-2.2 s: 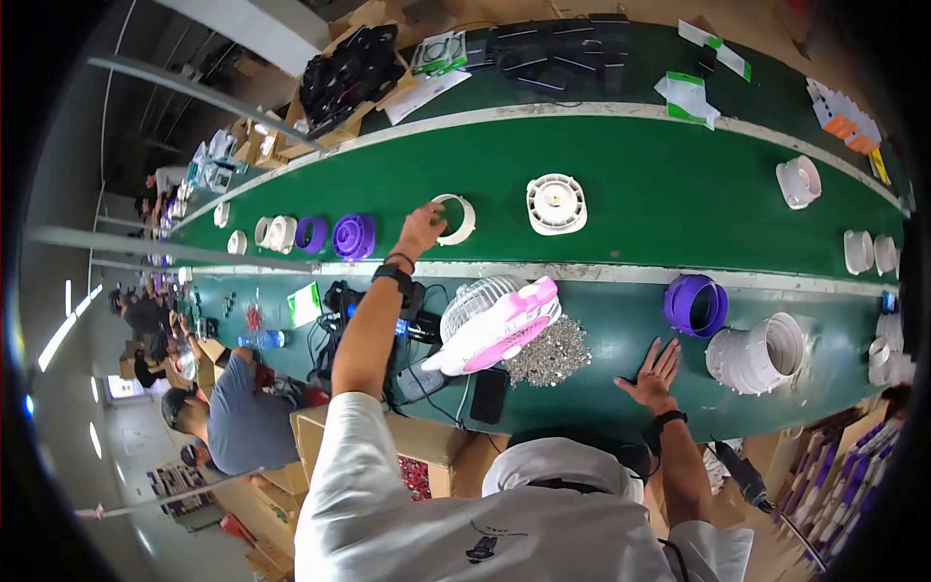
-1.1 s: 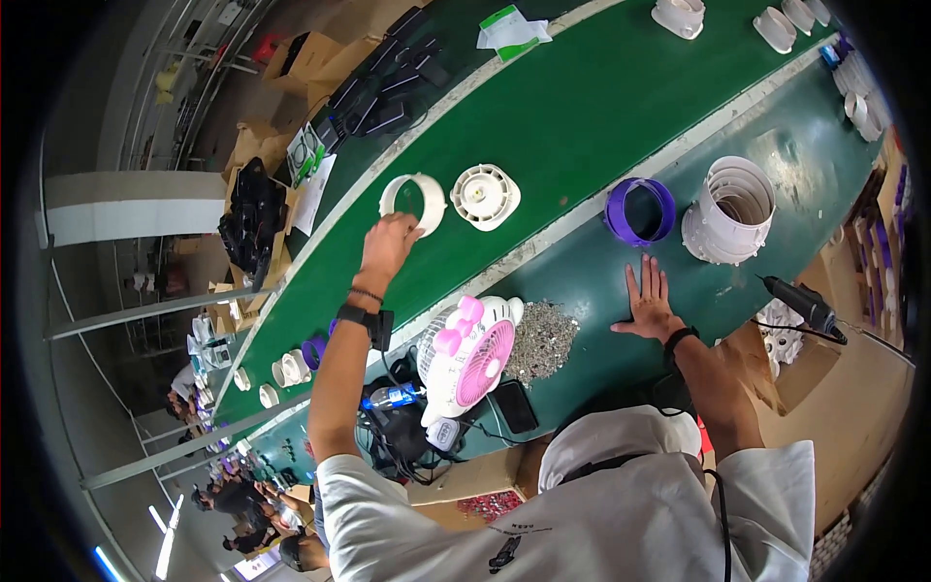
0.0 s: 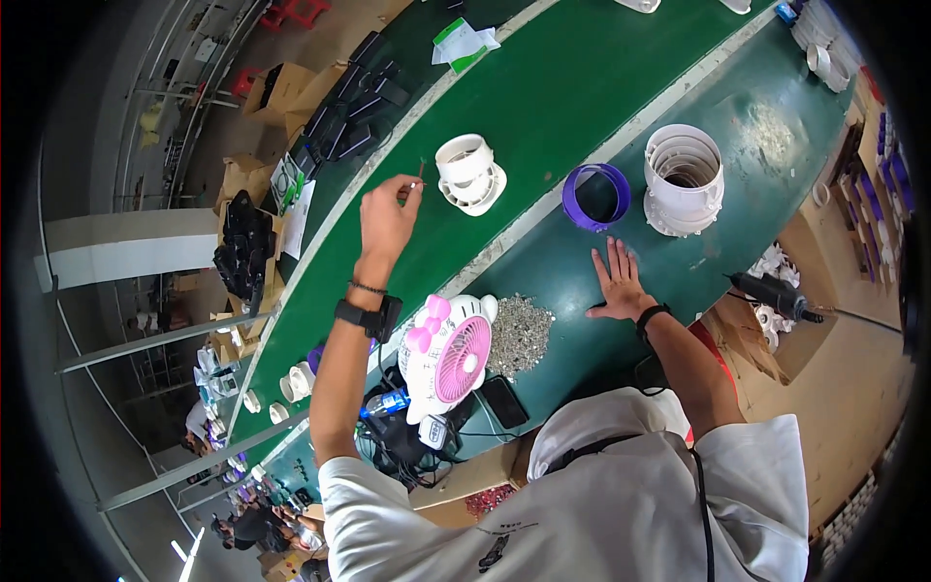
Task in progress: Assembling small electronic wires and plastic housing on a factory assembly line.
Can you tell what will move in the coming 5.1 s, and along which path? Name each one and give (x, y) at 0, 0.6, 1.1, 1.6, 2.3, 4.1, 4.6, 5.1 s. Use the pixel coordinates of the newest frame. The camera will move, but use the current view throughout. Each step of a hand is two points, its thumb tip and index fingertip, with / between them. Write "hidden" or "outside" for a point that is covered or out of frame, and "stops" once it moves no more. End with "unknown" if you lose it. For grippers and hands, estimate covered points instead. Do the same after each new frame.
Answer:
white plastic ring: (463, 157) (463, 157) (463, 157) (490, 119) (514, 128) (538, 107) stops
thin red and black wire: (420, 170) (589, 318) stops
left hand: (420, 191)/(417, 185) (555, 347)/(553, 320) (411, 349)/(396, 334) (412, 350)/(413, 340) (415, 346)/(414, 339) (416, 308)/(420, 308) stops

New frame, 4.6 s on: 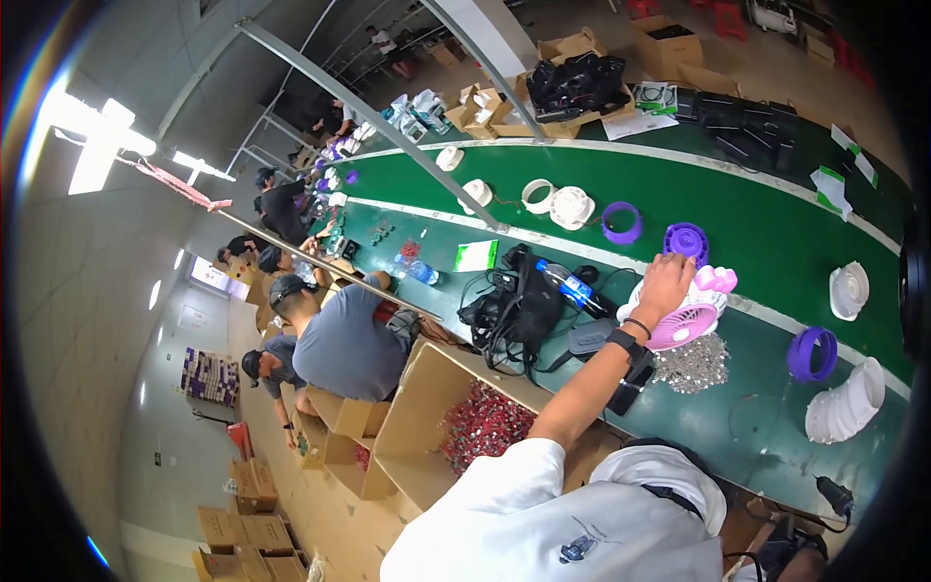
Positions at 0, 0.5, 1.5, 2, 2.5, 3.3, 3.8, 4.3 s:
purple plastic ring: (621, 223) (621, 223) (653, 226) (707, 203) (740, 256) (756, 265) (767, 269) (797, 278)

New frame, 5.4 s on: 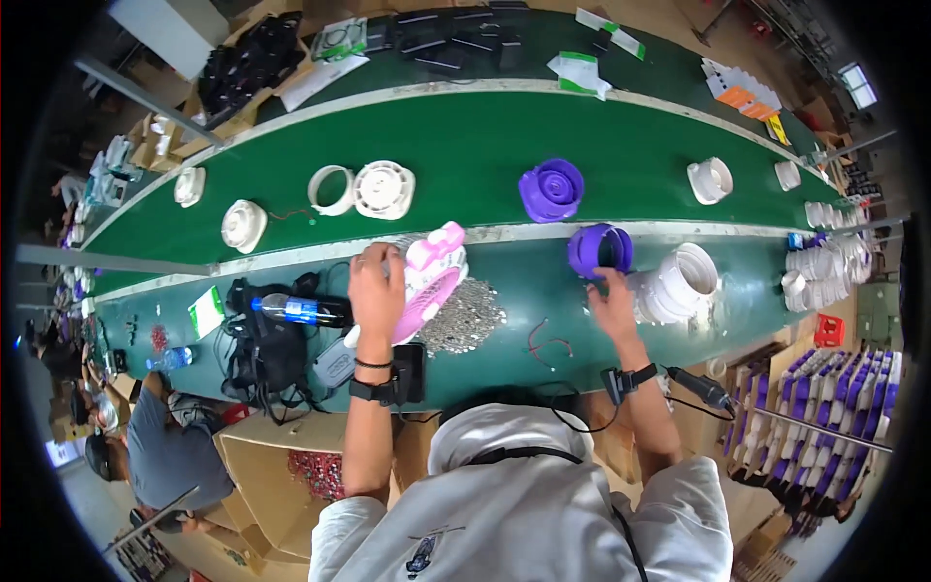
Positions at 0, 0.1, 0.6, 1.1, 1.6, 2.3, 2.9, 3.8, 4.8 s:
white plastic ring: (332, 189) (332, 189) (332, 189) (332, 189) (372, 180) (460, 178) (520, 168) stops
thin red and black wire: (291, 214) (291, 214) (291, 214) (291, 214) (291, 214) (291, 214) (291, 214) (537, 240) (589, 307)
left hand: (394, 252)/(394, 252) (400, 251)/(400, 251) (403, 246)/(400, 249) (404, 260)/(401, 261) (410, 268)/(407, 265) (409, 265)/(405, 264) (411, 265)/(407, 261) (400, 257)/(399, 256) (401, 243)/(399, 245)
right hand: (591, 290)/(596, 275) (595, 278)/(603, 259) (603, 266)/(607, 256) (462, 193)/(451, 177) (394, 204)/(385, 203) (467, 203)/(460, 201) (435, 203)/(426, 186) (548, 281)/(546, 258) (574, 343)/(585, 324)

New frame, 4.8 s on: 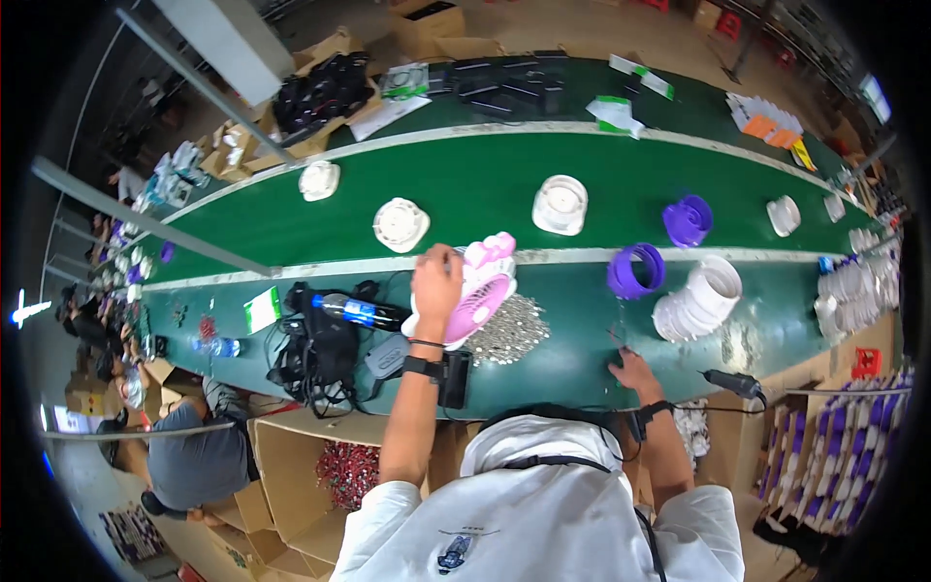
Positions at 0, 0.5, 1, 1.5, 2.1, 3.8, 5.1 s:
white plastic ring: (717, 279) (717, 279) (717, 279) (718, 278) (731, 282) (485, 206) (534, 208)
left hand: (453, 254)/(451, 256) (453, 254)/(450, 257) (444, 250)/(443, 252) (458, 252)/(455, 254) (467, 252)/(462, 252) (457, 273)/(455, 271) (459, 270)/(458, 267)
right hand: (608, 365)/(620, 348) (603, 372)/(620, 349) (597, 369)/(613, 345) (696, 304)/(716, 283) (715, 309)/(727, 287) (509, 235)/(496, 234) (531, 240)/(525, 234)

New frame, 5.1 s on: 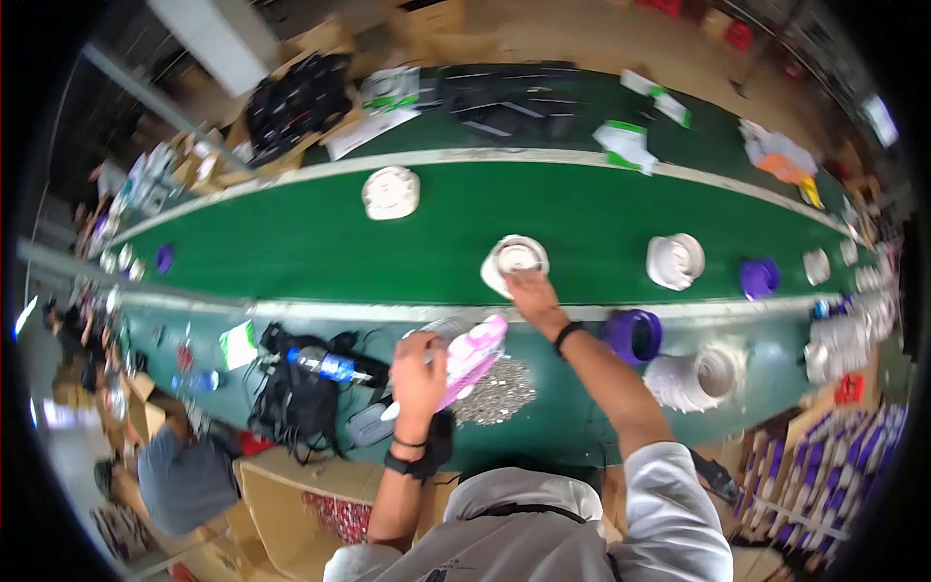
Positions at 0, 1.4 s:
white plastic ring: (519, 260) (547, 265)
left hand: (436, 347)/(435, 343) (405, 333)/(405, 330)
right hand: (514, 289)/(508, 281) (538, 305)/(548, 286)

